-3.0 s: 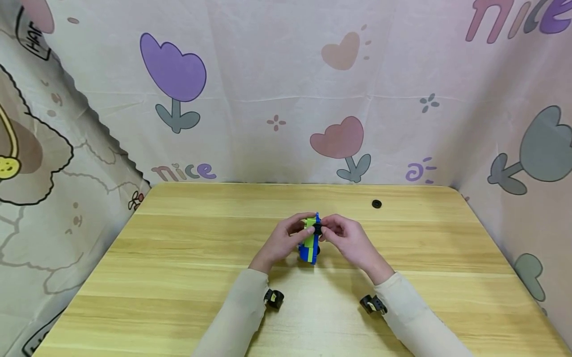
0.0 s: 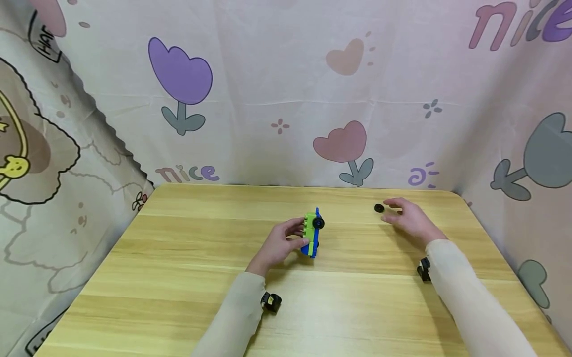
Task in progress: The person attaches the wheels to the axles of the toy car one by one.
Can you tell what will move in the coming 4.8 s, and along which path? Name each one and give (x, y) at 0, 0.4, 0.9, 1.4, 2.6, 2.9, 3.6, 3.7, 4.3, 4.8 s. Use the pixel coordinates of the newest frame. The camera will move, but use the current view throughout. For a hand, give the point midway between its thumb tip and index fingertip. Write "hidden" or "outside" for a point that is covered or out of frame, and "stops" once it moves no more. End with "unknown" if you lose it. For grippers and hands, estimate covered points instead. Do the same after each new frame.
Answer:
black toy wheel: (379, 208) (379, 208) (379, 208) (379, 207) (373, 217) (370, 220) (361, 225) (360, 225) (353, 231) (344, 238)
right hand: (380, 209) (378, 207) (376, 209) (375, 208) (370, 218) (367, 221) (358, 227) (356, 227) (348, 234) (339, 241)

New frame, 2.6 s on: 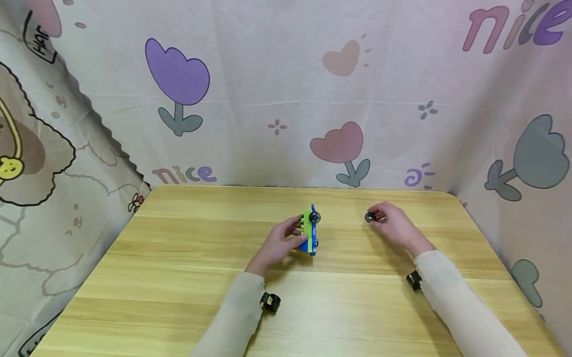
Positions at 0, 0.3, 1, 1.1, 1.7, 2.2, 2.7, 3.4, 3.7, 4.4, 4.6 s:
black toy wheel: (370, 217) (366, 220) (358, 225) (357, 225) (350, 231) (342, 237) (335, 242) (324, 247) (321, 247) stops
right hand: (367, 219) (364, 221) (355, 228) (353, 227) (345, 234) (336, 241) (329, 246) (317, 251) (315, 251) stops

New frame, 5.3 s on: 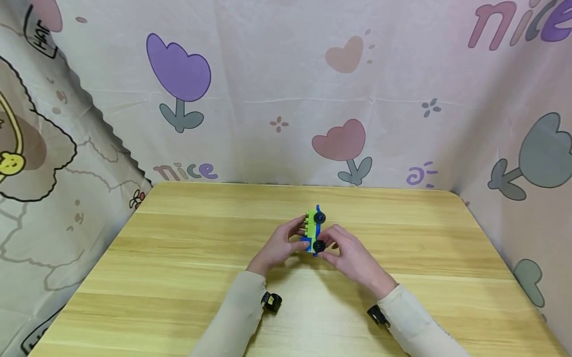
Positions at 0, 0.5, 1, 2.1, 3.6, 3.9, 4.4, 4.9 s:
blue and green toy car: (313, 231) (314, 231) (315, 231) (316, 231) (315, 235) (318, 237) (321, 243) (320, 248)
black toy wheel: (320, 218) (320, 218) (321, 218) (321, 217) (324, 223) (327, 229) (334, 239) (336, 251)
black toy wheel: (319, 246) (320, 247) (320, 246) (321, 247) (315, 251) (314, 253) (314, 261) (309, 263)
left hand: (304, 230) (306, 230) (307, 230) (310, 230) (305, 233) (307, 235) (311, 242) (311, 246)
right hand: (313, 250) (313, 251) (315, 246) (318, 248) (329, 233) (333, 223) (329, 226) (327, 237)

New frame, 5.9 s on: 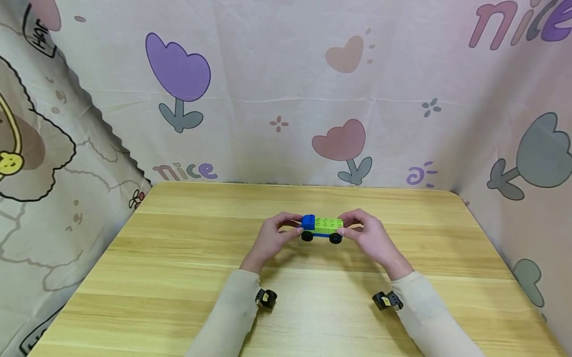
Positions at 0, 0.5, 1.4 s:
blue and green toy car: (322, 227) (318, 219) (312, 207)
black toy wheel: (335, 238) (330, 230) (323, 216)
black toy wheel: (307, 236) (304, 227) (300, 216)
left hand: (298, 225) (295, 217) (291, 207)
right hand: (334, 227) (329, 218) (321, 205)

